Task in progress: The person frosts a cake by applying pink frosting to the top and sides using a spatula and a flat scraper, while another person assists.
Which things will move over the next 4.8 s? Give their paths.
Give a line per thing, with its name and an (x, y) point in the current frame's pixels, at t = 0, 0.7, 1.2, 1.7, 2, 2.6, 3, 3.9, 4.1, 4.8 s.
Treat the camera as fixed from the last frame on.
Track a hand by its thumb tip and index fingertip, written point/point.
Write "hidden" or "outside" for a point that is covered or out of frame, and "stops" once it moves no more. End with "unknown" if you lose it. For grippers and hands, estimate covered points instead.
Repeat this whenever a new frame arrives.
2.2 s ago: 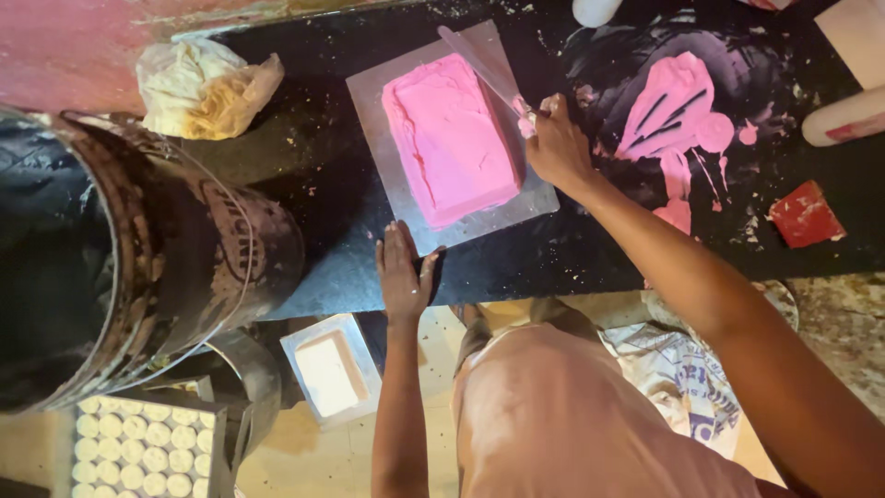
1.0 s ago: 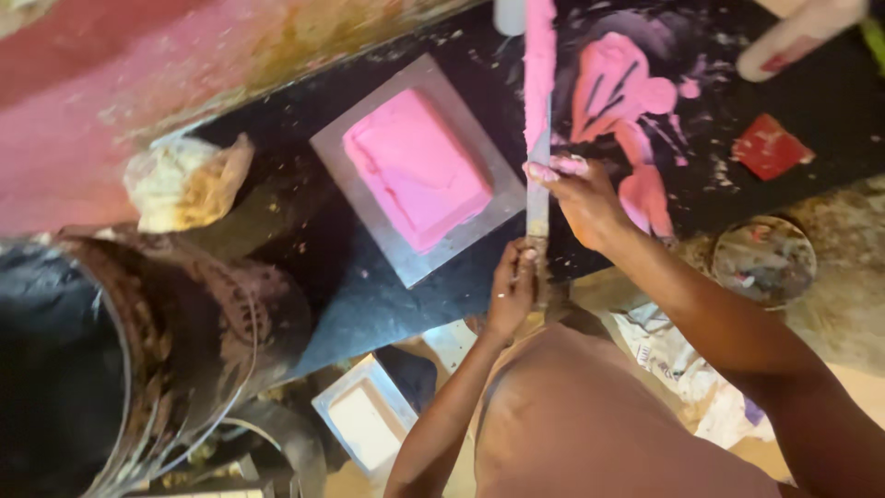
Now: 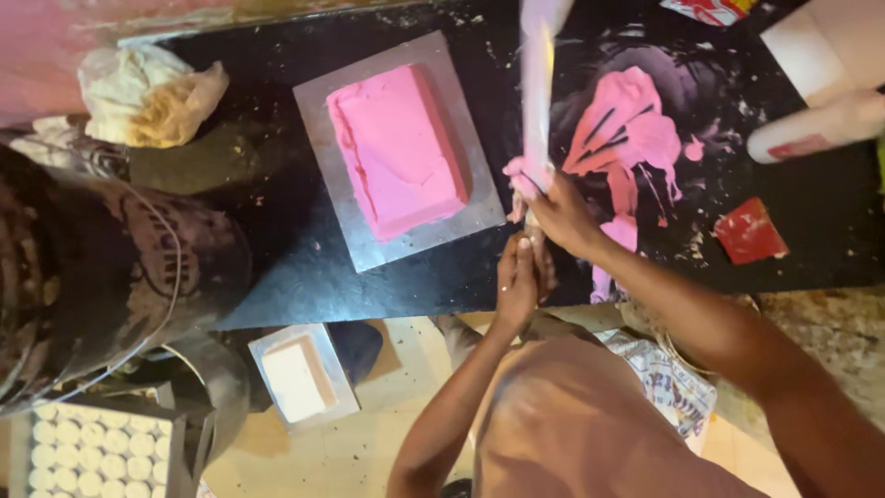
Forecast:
long metal icing spatula: (535, 145) (485, 65) (507, 136) (486, 153) (450, 187) (545, 176) (530, 211) (502, 56) (537, 151) (469, 121)
pink frosted cake on silver board: (397, 151) (394, 163) (419, 153) (419, 153) (419, 153) (419, 153) (419, 153) (415, 161) (415, 165) (401, 157)
left hand: (525, 245)/(540, 240) (294, 227)/(315, 225) (335, 221)/(329, 203) (338, 227)/(328, 206) (339, 228)/(329, 206) (499, 268)/(507, 264) (474, 290)/(478, 282) (363, 234)/(375, 221) (309, 210)/(326, 198) (356, 252)/(337, 230)
right hand: (518, 179)/(511, 164) (505, 96)/(490, 88) (524, 184)/(524, 151) (507, 201)/(505, 176) (478, 234)/(468, 206) (535, 195)/(532, 185) (782, 130)/(783, 129) (515, 91)/(511, 85) (543, 170)/(531, 158) (489, 164)/(483, 135)

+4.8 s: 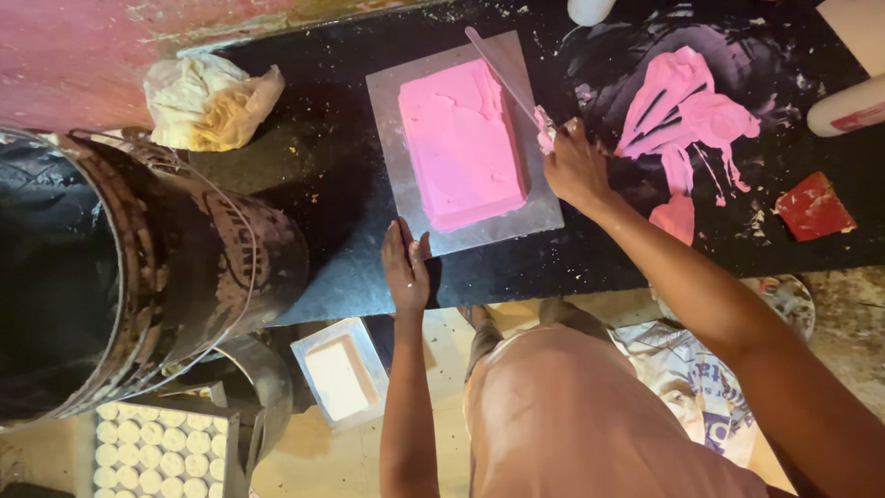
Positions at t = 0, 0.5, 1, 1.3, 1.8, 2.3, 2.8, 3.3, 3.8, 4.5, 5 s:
long metal icing spatula: (530, 111) (521, 123) (490, 173) (528, 189) (625, 165) (563, 187) (509, 23) (526, 39) (594, 121) (489, 132) (472, 93)
left hand: (415, 245)/(395, 224) (412, 244)/(396, 224) (413, 243)/(398, 221) (433, 251)/(421, 232) (551, 258)/(553, 245) (550, 261)/(555, 260) (483, 271)/(473, 264) (387, 238)/(401, 230) (355, 150)/(351, 142) (370, 160)/(365, 143) (361, 123)/(312, 83)
right hand: (550, 154)/(544, 125) (541, 168)/(538, 147) (522, 214)/(506, 180) (535, 230)/(524, 228) (655, 146)/(658, 137) (693, 186)/(712, 149) (533, 38)/(527, 26) (555, 63)/(548, 56) (582, 178)/(579, 148) (562, 133)/(536, 121) (544, 83)/(538, 65)

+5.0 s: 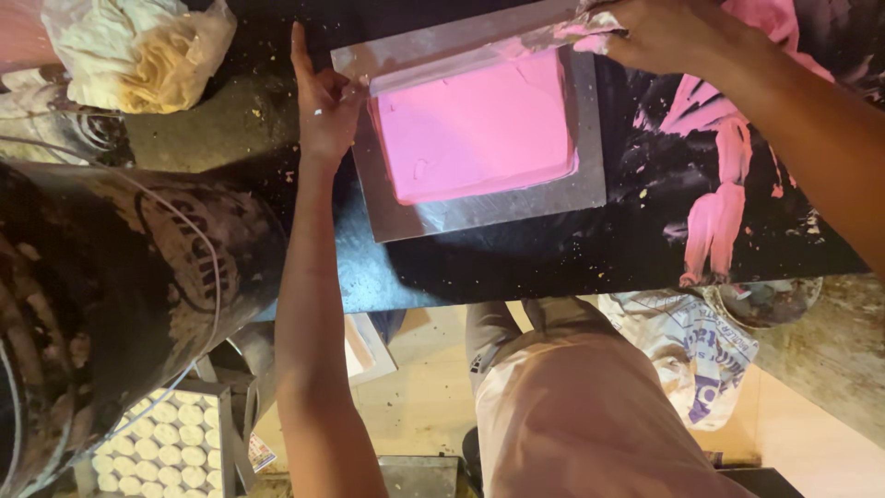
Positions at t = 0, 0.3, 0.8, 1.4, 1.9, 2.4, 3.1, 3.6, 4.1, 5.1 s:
long metal icing spatula: (505, 51) (505, 59) (512, 88) (521, 141) (533, 208) (655, 180) (684, 190) (560, 111) (531, 140) (526, 98)
left hand: (360, 85)/(294, 31) (364, 87)/(288, 35) (368, 109)/(281, 57) (382, 166)/(295, 120) (387, 225)/(305, 160) (593, 301)/(599, 284) (557, 297)/(557, 282) (548, 222)/(583, 217) (355, 156)/(370, 155) (375, 120)/(343, 96)
right hand: (599, 42)/(593, 16) (604, 46)/(577, 30) (587, 89)/(583, 60) (590, 146)/(580, 120) (612, 216)/(594, 195) (597, 269)/(591, 253) (859, 96)/(877, 75) (626, 202)/(629, 160) (622, 141)/(620, 119) (619, 97)/(591, 80)

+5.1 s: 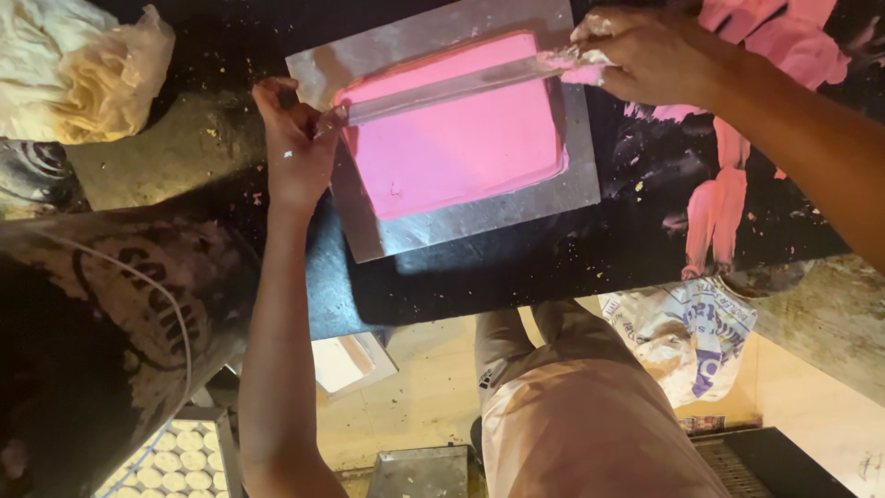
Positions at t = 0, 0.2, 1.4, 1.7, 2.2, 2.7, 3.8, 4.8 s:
long metal icing spatula: (498, 76) (497, 93) (515, 214) (659, 122) (718, 150) (574, 147) (597, 156) (649, 219)
left hand: (335, 112)/(296, 88) (339, 127)/(298, 104) (352, 244)/(325, 218) (556, 275)/(553, 246) (612, 308)/(613, 279) (518, 299)/(509, 275) (379, 258)/(342, 223) (464, 300)/(454, 267)
right hand: (599, 68)/(568, 50) (597, 86)/(564, 71) (605, 214)/(585, 193) (646, 229)/(627, 221) (716, 163)/(738, 135) (841, 86)/(867, 65) (606, 184)/(602, 175) (635, 267)/(636, 234)

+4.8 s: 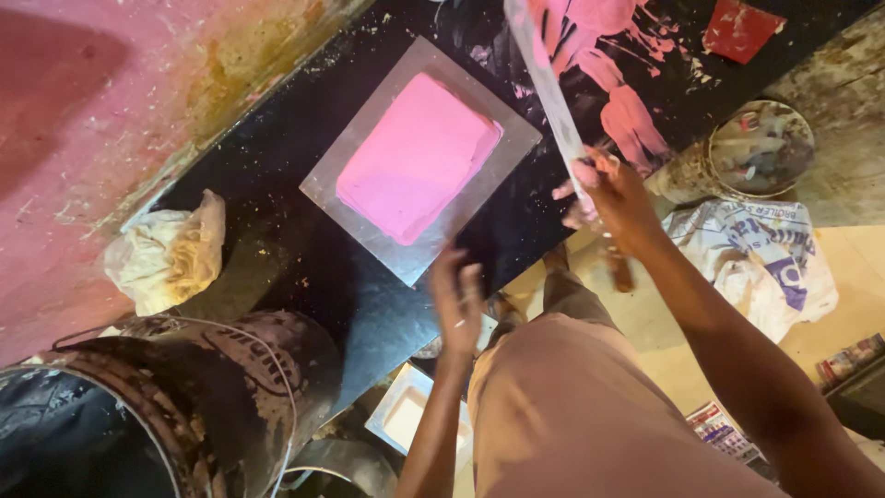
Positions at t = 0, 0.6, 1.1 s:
long metal icing spatula: (567, 138) (553, 150) (497, 69)
left hand: (474, 268)/(451, 244) (525, 246)/(525, 244) (552, 170)/(562, 167)
right hand: (579, 174)/(571, 155) outside (525, 128)/(502, 123)

